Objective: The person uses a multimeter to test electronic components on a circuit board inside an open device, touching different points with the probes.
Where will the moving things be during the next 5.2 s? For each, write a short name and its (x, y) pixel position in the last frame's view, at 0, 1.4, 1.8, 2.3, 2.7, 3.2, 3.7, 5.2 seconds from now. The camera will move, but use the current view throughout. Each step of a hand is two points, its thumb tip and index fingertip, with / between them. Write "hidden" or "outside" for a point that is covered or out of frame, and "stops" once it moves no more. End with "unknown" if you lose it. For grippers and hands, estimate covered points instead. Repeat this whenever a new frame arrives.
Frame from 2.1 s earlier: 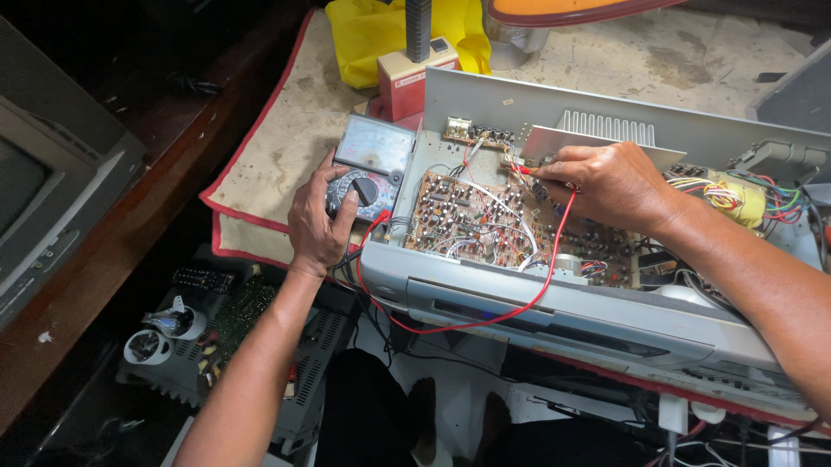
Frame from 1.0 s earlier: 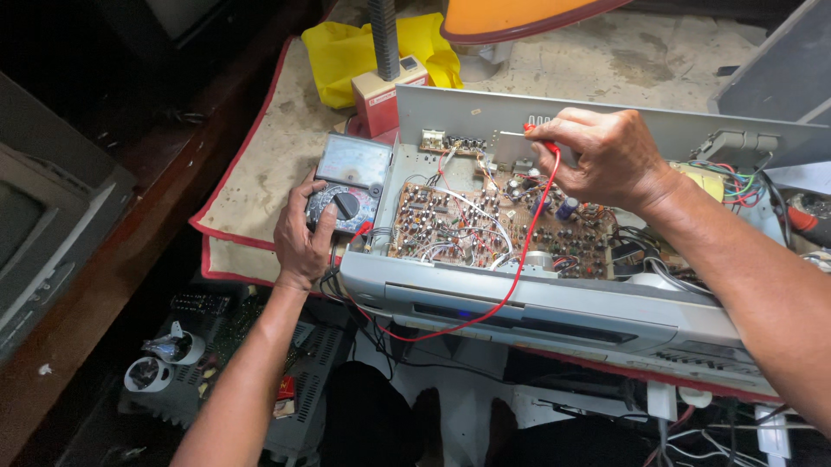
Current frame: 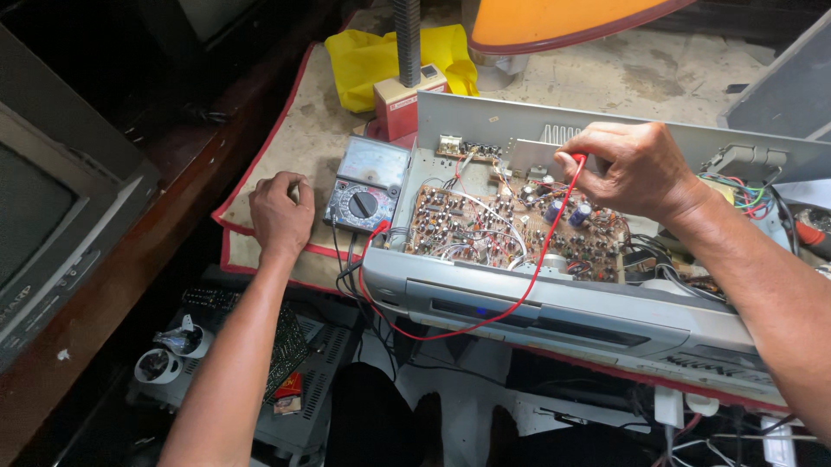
right hand: (563, 157)/(562, 155) (569, 148)/(574, 150) (569, 148)/(575, 151) (570, 149)/(577, 154) (570, 150)/(578, 155) (570, 150)/(578, 155) (572, 153)/(578, 158) (572, 157)/(576, 161)

